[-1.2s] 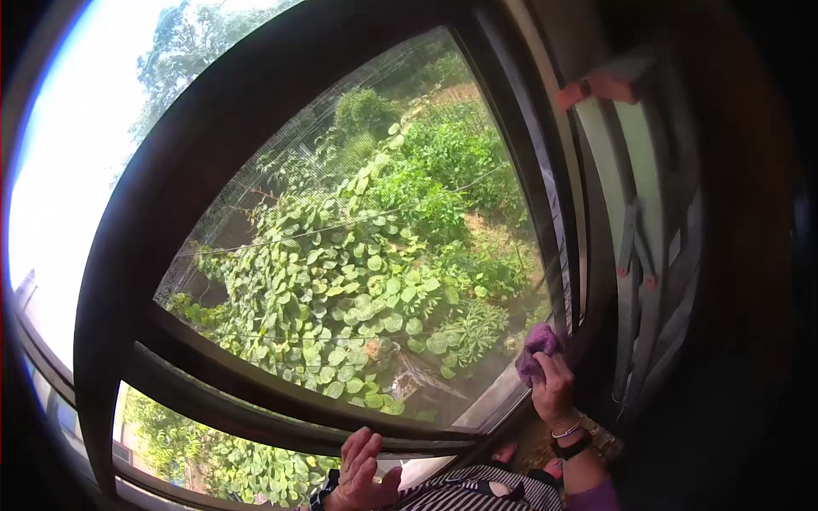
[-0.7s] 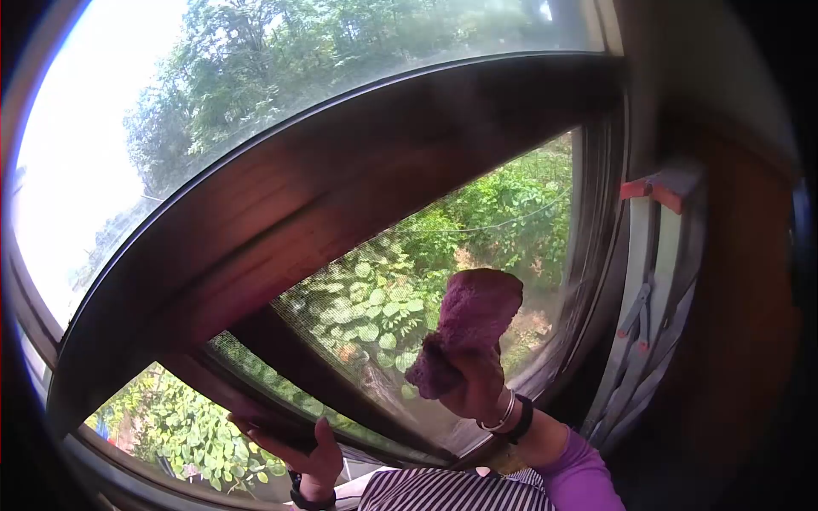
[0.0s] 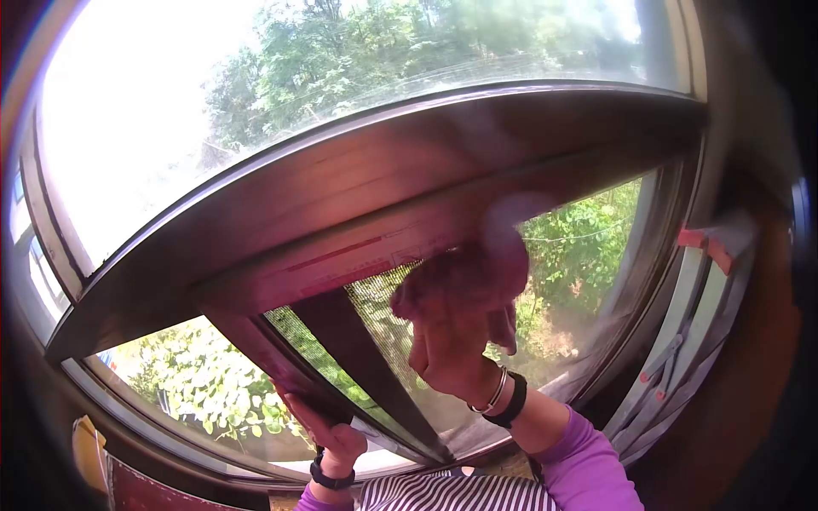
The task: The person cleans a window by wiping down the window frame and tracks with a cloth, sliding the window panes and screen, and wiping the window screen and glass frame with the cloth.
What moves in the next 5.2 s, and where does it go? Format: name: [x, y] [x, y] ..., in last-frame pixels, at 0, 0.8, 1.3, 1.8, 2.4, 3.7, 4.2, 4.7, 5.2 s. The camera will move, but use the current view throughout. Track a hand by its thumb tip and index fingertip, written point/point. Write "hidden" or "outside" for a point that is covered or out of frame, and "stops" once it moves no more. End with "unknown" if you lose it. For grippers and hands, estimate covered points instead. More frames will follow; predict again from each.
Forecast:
purple cloth: [467, 281] [425, 346] [358, 307] [459, 437] [399, 456] [353, 424] [376, 468] [293, 427] [296, 386]
left hand: [338, 419]/[287, 388] [347, 444]/[299, 405] [343, 442]/[300, 410] [351, 446]/[316, 400] [362, 481]/[375, 477] [363, 436]/[364, 415] [375, 472]/[382, 464] [343, 457]/[325, 439] [314, 412]/[306, 384]
right hand: [400, 320]/[414, 281] [403, 363]/[398, 343] [345, 359]/[318, 331] [450, 462]/[433, 453] [407, 452]/[402, 438] [360, 423]/[374, 379] unknown

